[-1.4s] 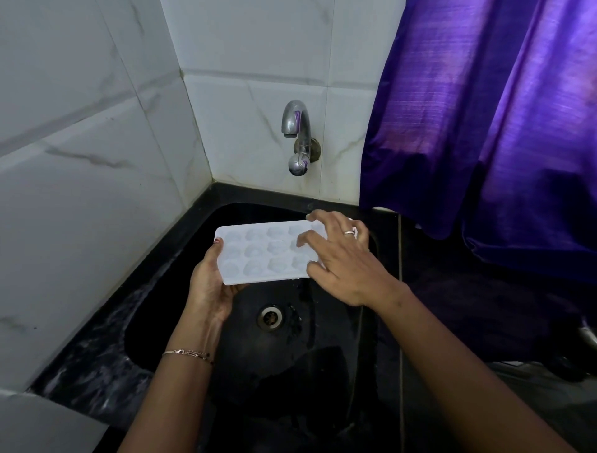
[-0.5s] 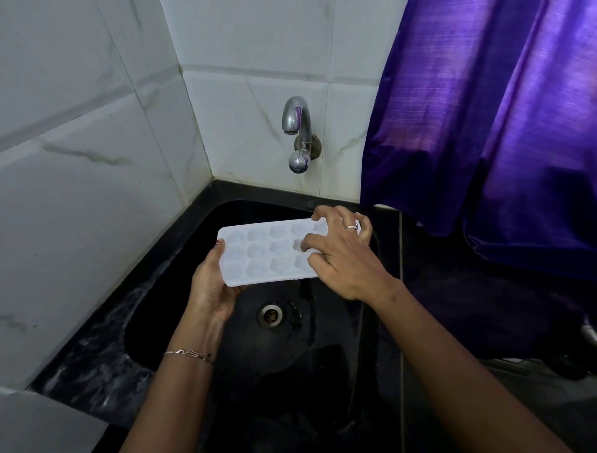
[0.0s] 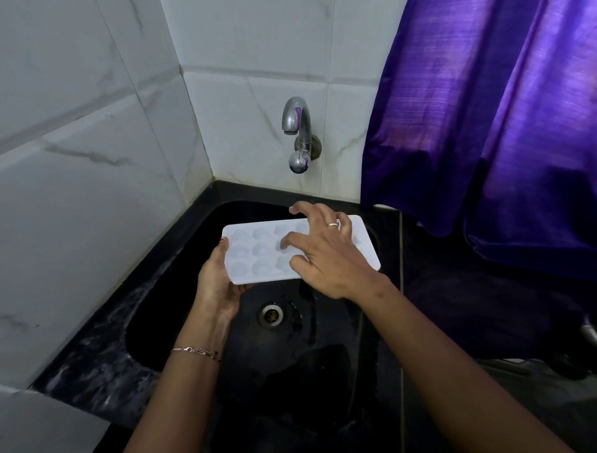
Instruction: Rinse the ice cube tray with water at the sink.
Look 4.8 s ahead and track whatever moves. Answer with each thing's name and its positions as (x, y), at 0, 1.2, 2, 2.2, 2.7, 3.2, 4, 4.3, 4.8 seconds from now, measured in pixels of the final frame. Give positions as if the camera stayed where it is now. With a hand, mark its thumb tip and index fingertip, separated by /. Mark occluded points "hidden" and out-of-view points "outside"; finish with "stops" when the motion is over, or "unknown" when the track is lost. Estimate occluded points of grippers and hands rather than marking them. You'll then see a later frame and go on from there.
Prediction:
white ice cube tray: (298, 248) (308, 244) (309, 245) (309, 246) (319, 251) (317, 250) (270, 244) stops
left hand: (228, 236)/(249, 237) (230, 234)/(251, 234) (230, 235)/(253, 236) (231, 234)/(255, 235) (239, 237)/(263, 240) (239, 237)/(262, 240) (196, 237)/(217, 235) (199, 237)/(219, 236) (199, 237)/(222, 238)
right hand: (295, 253)/(282, 249) (281, 247)/(268, 244) (276, 250)/(259, 252) (277, 248)/(263, 251) (256, 264)/(255, 260) (261, 255)/(251, 257) (325, 256)/(329, 247) (326, 255)/(328, 251) (327, 257)/(327, 252)

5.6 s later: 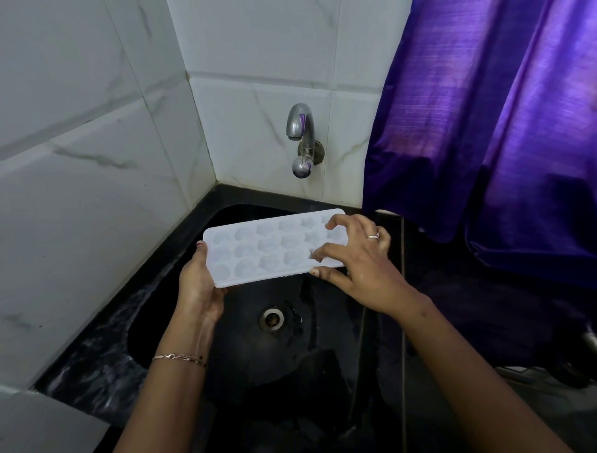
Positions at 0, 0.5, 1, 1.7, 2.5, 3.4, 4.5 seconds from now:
white ice cube tray: (280, 247) (284, 248) (286, 247) (296, 247) (301, 242) (303, 246) (312, 246)
left hand: (206, 240)/(227, 241) (212, 237)/(234, 238) (215, 234)/(238, 237) (221, 233)/(244, 236) (223, 228)/(246, 232) (225, 232)/(249, 236) (233, 228)/(256, 234)
right hand: (313, 270)/(313, 261) (317, 272)/(321, 265) (307, 272)/(316, 248) (293, 271)/(307, 272) (298, 274)/(295, 251) (285, 279)/(289, 269) (265, 278)/(270, 272)

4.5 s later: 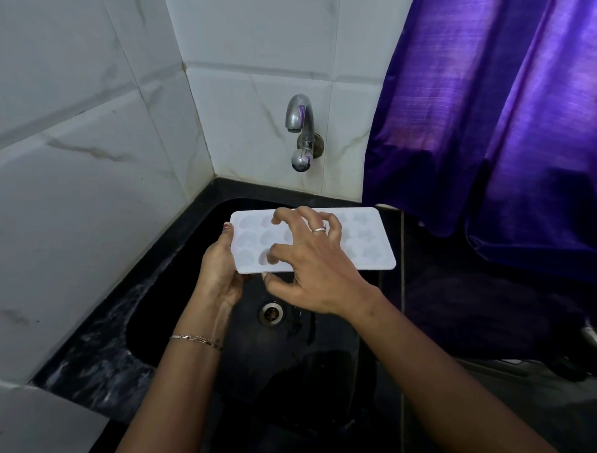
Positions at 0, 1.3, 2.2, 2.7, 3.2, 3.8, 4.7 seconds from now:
white ice cube tray: (312, 240) (316, 240) (287, 247) (270, 239) (269, 228) (272, 217) (270, 206)
left hand: (231, 222)/(255, 228) (238, 225)/(265, 236) (215, 234)/(239, 237) (198, 221)/(221, 221) (198, 211)/(215, 211) (199, 208)/(215, 206) (209, 208)/(208, 189)
right hand: (264, 273)/(270, 266) (253, 272)/(248, 273) (333, 223)/(327, 203) (333, 239)/(326, 233) (333, 225)/(331, 218) (341, 214)/(338, 204) (351, 221)/(344, 214)

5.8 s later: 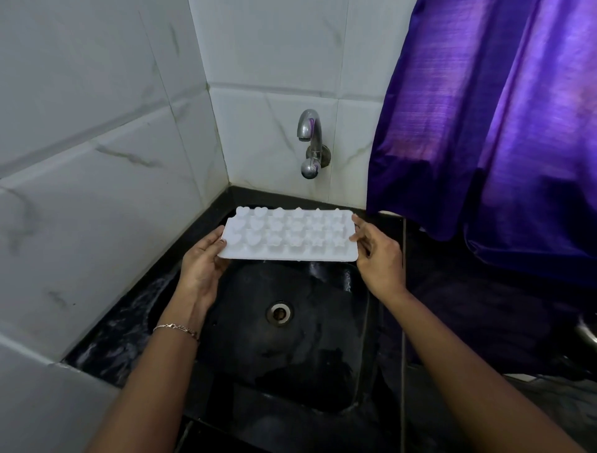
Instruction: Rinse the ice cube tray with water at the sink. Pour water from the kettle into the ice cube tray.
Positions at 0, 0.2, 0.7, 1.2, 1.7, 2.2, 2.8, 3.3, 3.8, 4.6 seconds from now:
white ice cube tray: (289, 234) (290, 241) (292, 243) (303, 231) (387, 263) (471, 325) (497, 339) (488, 337) (487, 336) (497, 339)
small steel kettle with purple lid and handle: (589, 336) (589, 336) (589, 336) (589, 336) (589, 336) (589, 336) (589, 336) (589, 336) outside outside
left hand: (225, 243)/(226, 231) (227, 251)/(228, 238) (230, 251)/(230, 238) (235, 246)/(244, 231) (317, 260)/(322, 251) (401, 308)/(403, 300) (423, 331)/(420, 321) (427, 328)/(420, 319) (428, 329)/(420, 320) (431, 330)/(427, 322)
right hand: (358, 245)/(354, 221) (357, 251)/(355, 234) (358, 252)/(354, 239) (373, 241)/(372, 227) (458, 270)/(459, 265) (559, 366)/(567, 355) (576, 371)/(580, 367) outside outside outside

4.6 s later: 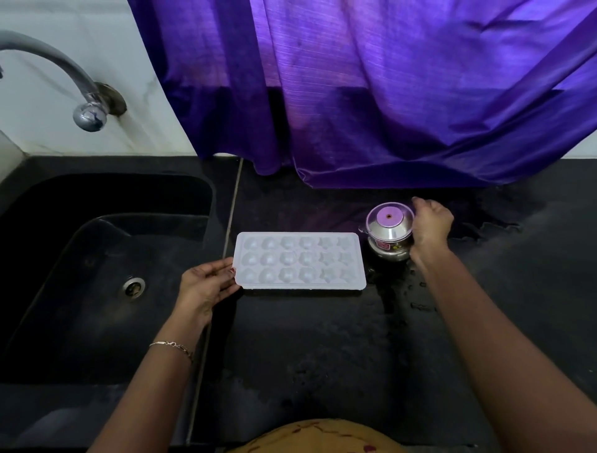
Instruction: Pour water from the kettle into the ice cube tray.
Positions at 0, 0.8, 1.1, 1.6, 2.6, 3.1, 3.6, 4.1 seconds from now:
small steel kettle with purple lid and handle: (390, 230) (385, 227) (383, 224) (369, 215) (363, 215) (354, 210) (342, 210) (342, 210)
right hand: (414, 201)/(423, 212) (404, 201)/(416, 207) (402, 198)/(406, 201) (384, 185)/(391, 190) (377, 185)/(388, 190) (367, 179)/(372, 183) (351, 179)/(364, 184) (350, 179)/(366, 185)

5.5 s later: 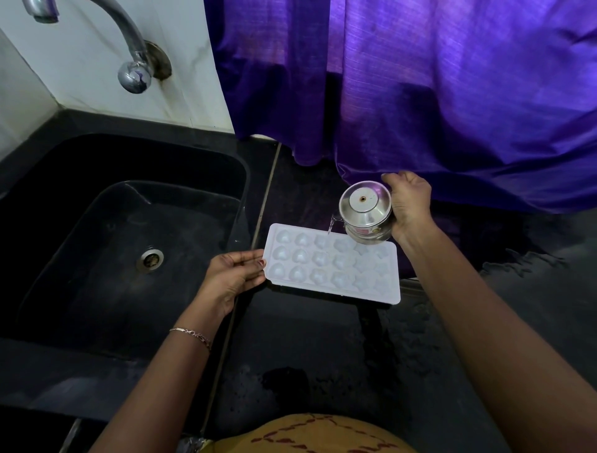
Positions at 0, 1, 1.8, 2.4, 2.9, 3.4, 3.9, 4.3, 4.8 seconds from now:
small steel kettle with purple lid and handle: (366, 211) (354, 206) (348, 203) (337, 199) (324, 197) (325, 194) (353, 206) (423, 249) (441, 266)
right hand: (380, 178)/(389, 182) (368, 173)/(385, 180) (361, 168)/(380, 176) (351, 166)/(366, 172) (335, 160)/(354, 168) (336, 156)/(354, 165) (371, 175)/(381, 178) (446, 218)/(461, 225) (468, 239)/(490, 254)

